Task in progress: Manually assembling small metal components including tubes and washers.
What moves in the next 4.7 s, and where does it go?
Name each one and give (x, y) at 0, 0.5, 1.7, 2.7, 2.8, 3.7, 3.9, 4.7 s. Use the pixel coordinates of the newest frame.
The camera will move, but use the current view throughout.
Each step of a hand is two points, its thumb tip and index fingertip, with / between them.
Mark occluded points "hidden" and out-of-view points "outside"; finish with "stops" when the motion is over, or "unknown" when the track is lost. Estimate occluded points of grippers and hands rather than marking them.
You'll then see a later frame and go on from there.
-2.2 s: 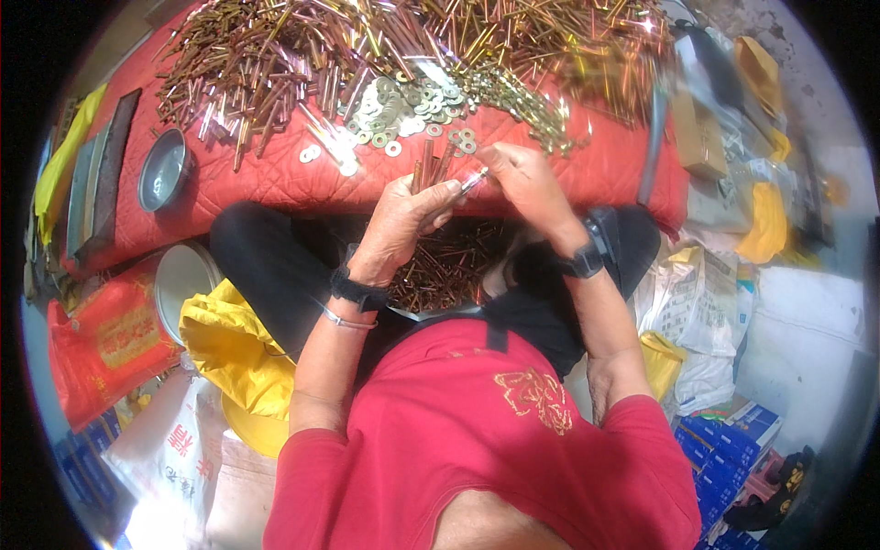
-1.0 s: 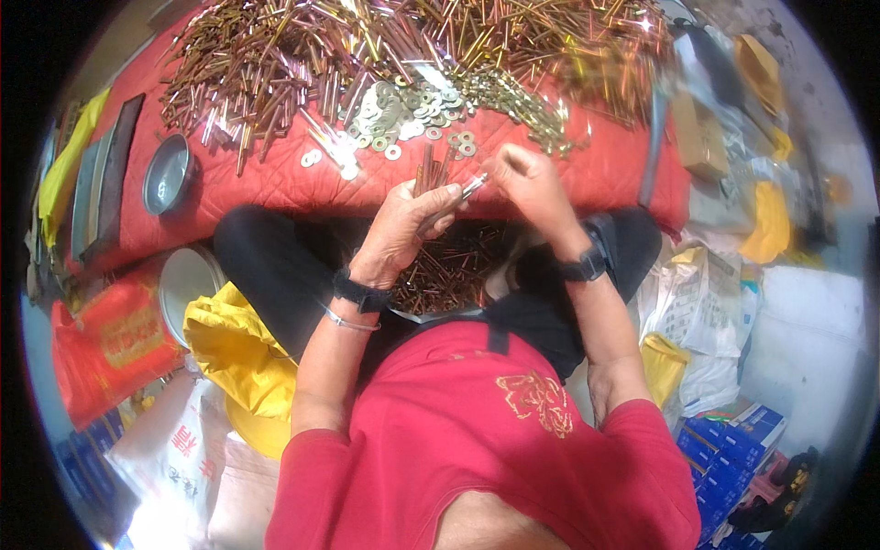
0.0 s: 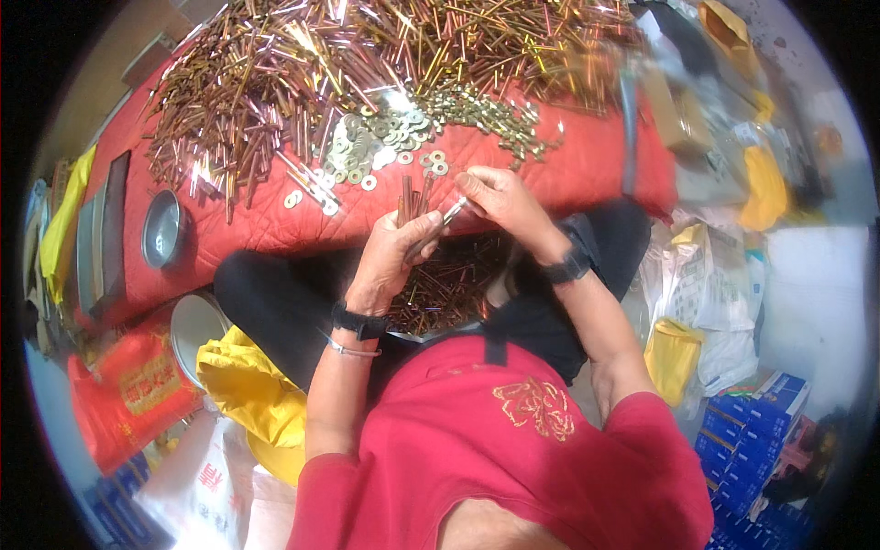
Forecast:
bunch of copper-coloured tubes: (411, 202) (392, 194) (366, 205) (351, 207) (351, 208) (386, 202) (360, 201) (408, 206)
copper-coloured metal tube: hidden hidden (400, 200) (389, 194) (389, 194) (420, 198) (388, 208) (444, 213)
long brass-coloured bolt: hidden hidden (458, 177) (445, 191) (440, 196) (424, 199) (388, 203) (454, 202)
left hand: (437, 217)/(442, 229) (409, 193)/(421, 199) (391, 198)/(391, 186) (378, 192)/(383, 190) (378, 192)/(384, 190) (407, 189)/(417, 192) (381, 188)/(398, 189) (436, 208)/(449, 223)
right hand: (456, 183)/(460, 194) (507, 95)/(493, 94) (473, 179)/(471, 168) (457, 194)/(444, 183) (454, 198)/(441, 187) (475, 161)/(473, 152) (516, 169)/(516, 159) (465, 185)/(463, 178)

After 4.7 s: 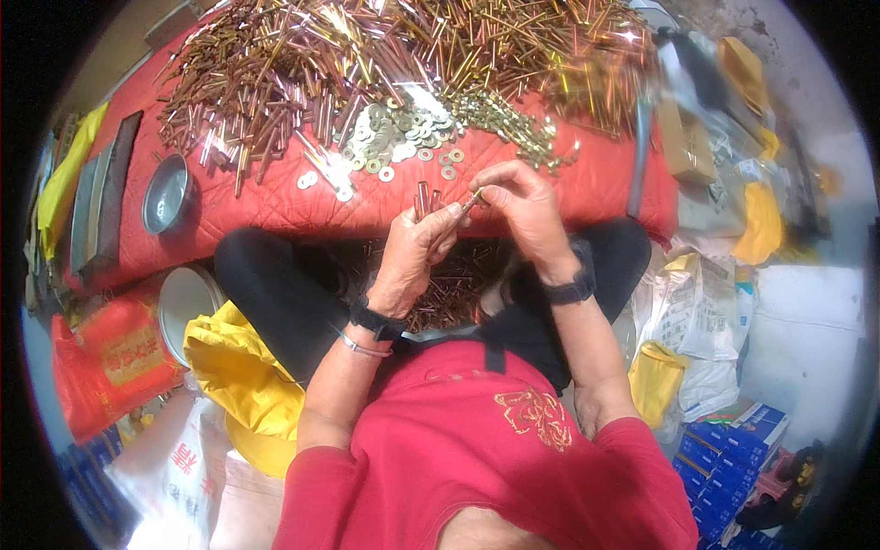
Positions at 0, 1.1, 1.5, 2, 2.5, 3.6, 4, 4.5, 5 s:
bunch of copper-coloured tubes: (425, 201) (433, 209) (442, 230) (430, 210) (427, 206) (425, 208) (419, 213) (437, 242) (442, 173)
copper-coloured metal tube: (459, 212) (451, 243) (467, 228) (463, 227) (464, 219) (457, 224) (453, 226) hidden hidden
long brass-coloured bolt: (470, 202) (459, 239) (476, 225) (470, 223) (471, 214) (463, 219) (459, 222) hidden hidden
small brass nut: (478, 194) (486, 223) (482, 221) (478, 218) (481, 203) (467, 216) hidden hidden hidden
left hand: (452, 206)/(463, 222) (452, 226)/(459, 248) (463, 234)/(460, 241) (456, 218)/(460, 231) (454, 216)/(458, 234) (449, 214)/(455, 233) (442, 221)/(447, 240) (446, 245)/(439, 249) (449, 177)/(451, 165)
right hand: (484, 186)/(483, 180) (489, 217)/(491, 212) (487, 208)/(495, 217) (472, 196)/(464, 172) (479, 194)/(474, 160) (471, 201)/(464, 178) (464, 195)/(459, 165) (502, 201)/(488, 199) (599, 127)/(595, 125)

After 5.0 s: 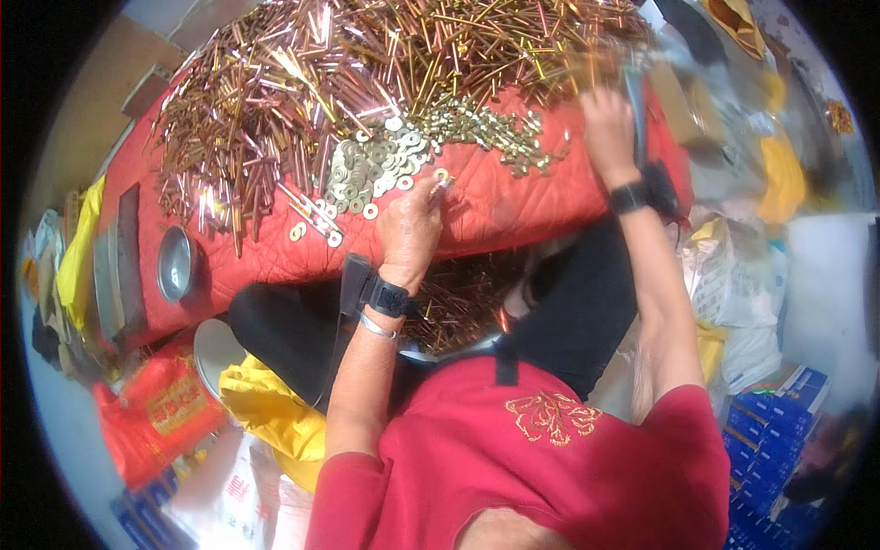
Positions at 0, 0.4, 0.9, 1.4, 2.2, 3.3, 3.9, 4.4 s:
bunch of copper-coloured tubes: (432, 192) (378, 203) (388, 244) (383, 232) (369, 223) (402, 250) (411, 245) (411, 248)
copper-coloured metal tube: hidden hidden (395, 226) (418, 222) (403, 216) (443, 242) (449, 244) (449, 252)
long brass-coloured bolt: hidden (463, 175) (436, 180) (457, 195) (428, 224) (451, 229) (456, 237) (456, 245)
left hand: (440, 196)/(439, 183) (389, 204)/(403, 204) (384, 222)/(391, 218) (402, 231)/(423, 230) (386, 212)/(399, 207) (427, 248)/(446, 258) (438, 245)/(448, 259) (441, 249)/(450, 266)
right hand: (590, 110)/(586, 107) (471, 178)/(470, 173) (444, 159)/(449, 156) (468, 195)/(461, 187) (433, 209)/(433, 202) (467, 216)/(459, 211) (466, 219)/(475, 220) (459, 223)/(439, 198)

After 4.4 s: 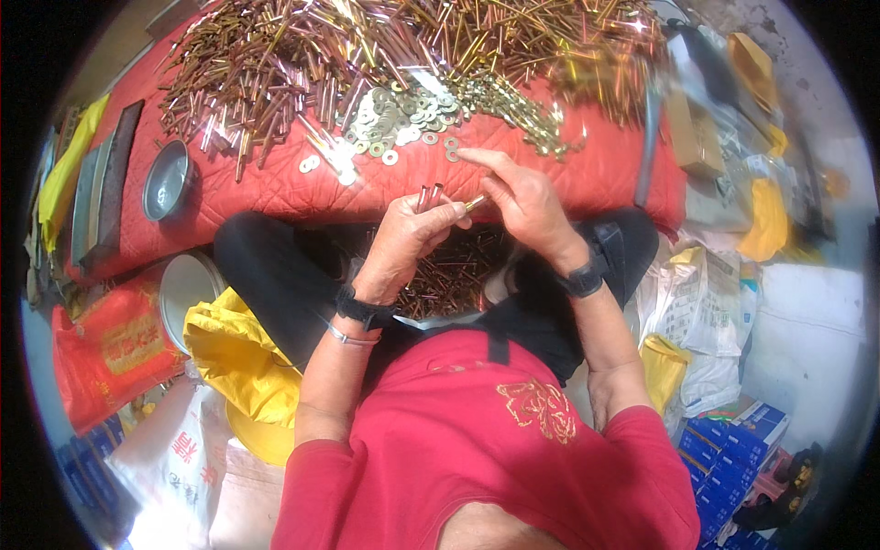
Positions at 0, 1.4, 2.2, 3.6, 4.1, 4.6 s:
bunch of copper-coloured tubes: (429, 198) (427, 196) (427, 196) (401, 176) (400, 190) (400, 203)
long brass-coloured bolt: hidden hidden hidden (520, 50) (500, 155) (471, 161)
left hand: (460, 204)/(463, 223) (456, 204)/(463, 222) (453, 203)/(461, 223) (418, 178)/(426, 180) (439, 157)/(446, 160) (395, 174)/(407, 170)
right hand: (484, 180)/(470, 154) (482, 183)/(481, 147) (481, 186)/(478, 153) (522, 46)/(522, 44) (506, 171)/(511, 159) (490, 169)/(476, 159)

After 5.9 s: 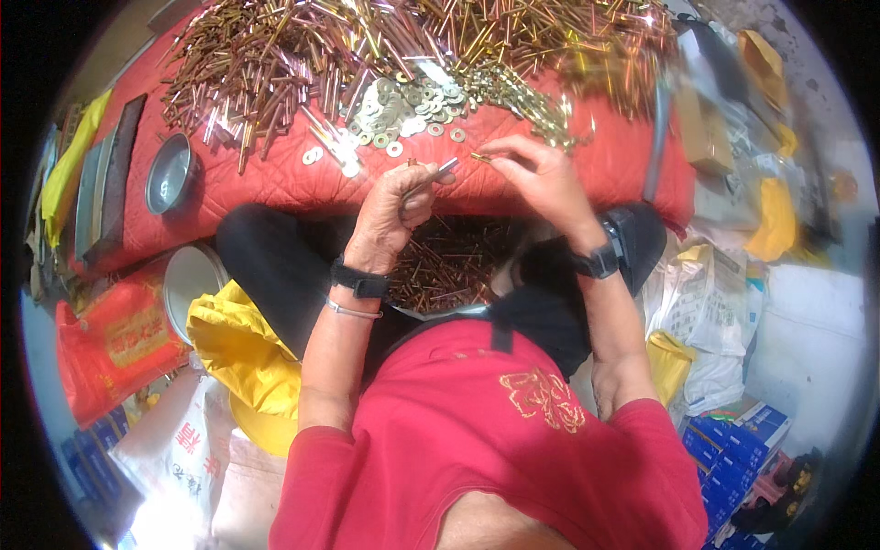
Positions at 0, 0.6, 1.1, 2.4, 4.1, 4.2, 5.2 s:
bunch of copper-coloured tubes: (413, 165) hidden hidden (414, 182) stops
copper-coloured metal tube: (437, 173) (449, 188) (430, 172) (465, 178) (466, 191) (468, 192) (460, 192)
long brass-coloured bolt: (484, 158) (469, 190) (428, 166) (474, 170) (475, 188) (476, 187) (468, 188)
left hand: (428, 168)/(447, 182) (425, 161)/(446, 171) (419, 155)/(439, 162) (444, 181)/(446, 189) (455, 192)/(454, 202) stops
right hand: (495, 160)/(486, 150) (484, 194)/(476, 187) (524, 126)/(527, 119) (487, 164)/(483, 147) (485, 173)/(484, 133) (485, 172)/(486, 132) (480, 172)/(477, 141)

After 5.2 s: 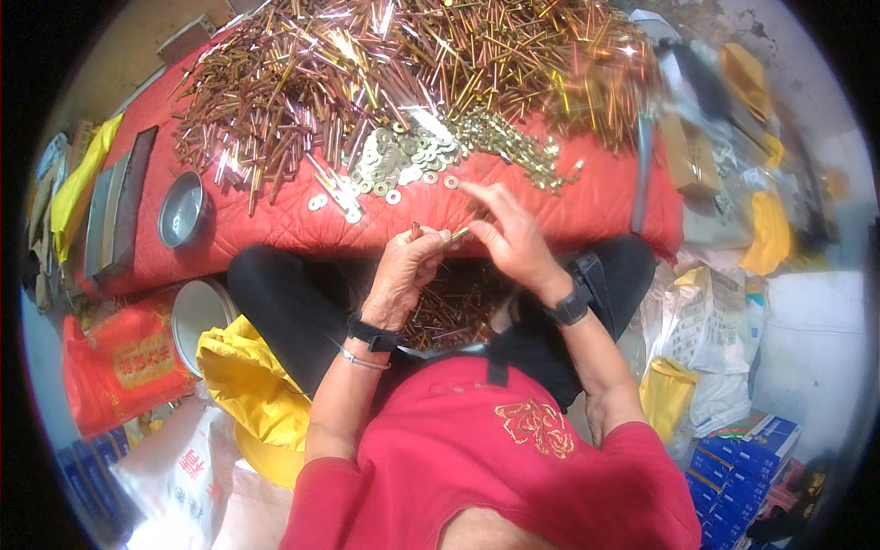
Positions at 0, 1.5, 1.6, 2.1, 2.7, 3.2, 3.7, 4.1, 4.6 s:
bunch of copper-coloured tubes: (415, 231) (379, 201) (393, 210) (401, 217) (420, 204) (446, 220) (419, 229) (447, 225) (463, 242)
long brass-coloured bolt: hidden (477, 190) (474, 199) (464, 194) (463, 217) (440, 215) (422, 210) (454, 212) (475, 234)
left hand: (447, 237)/(451, 248) (397, 194)/(409, 196) (382, 199)/(404, 202) (390, 211)/(396, 199) (400, 199)/(402, 196) (443, 216)/(449, 213) (411, 213)/(425, 210) (440, 221)/(445, 221) (458, 236)/(462, 242)
right hand: (472, 217)/(469, 188) (489, 195)/(486, 188) (484, 198)/(482, 194) (473, 187)/(462, 185) (480, 224)/(469, 210) (459, 204)/(467, 184) (506, 156)/(511, 151) (484, 194)/(482, 189) (487, 216)/(472, 193)

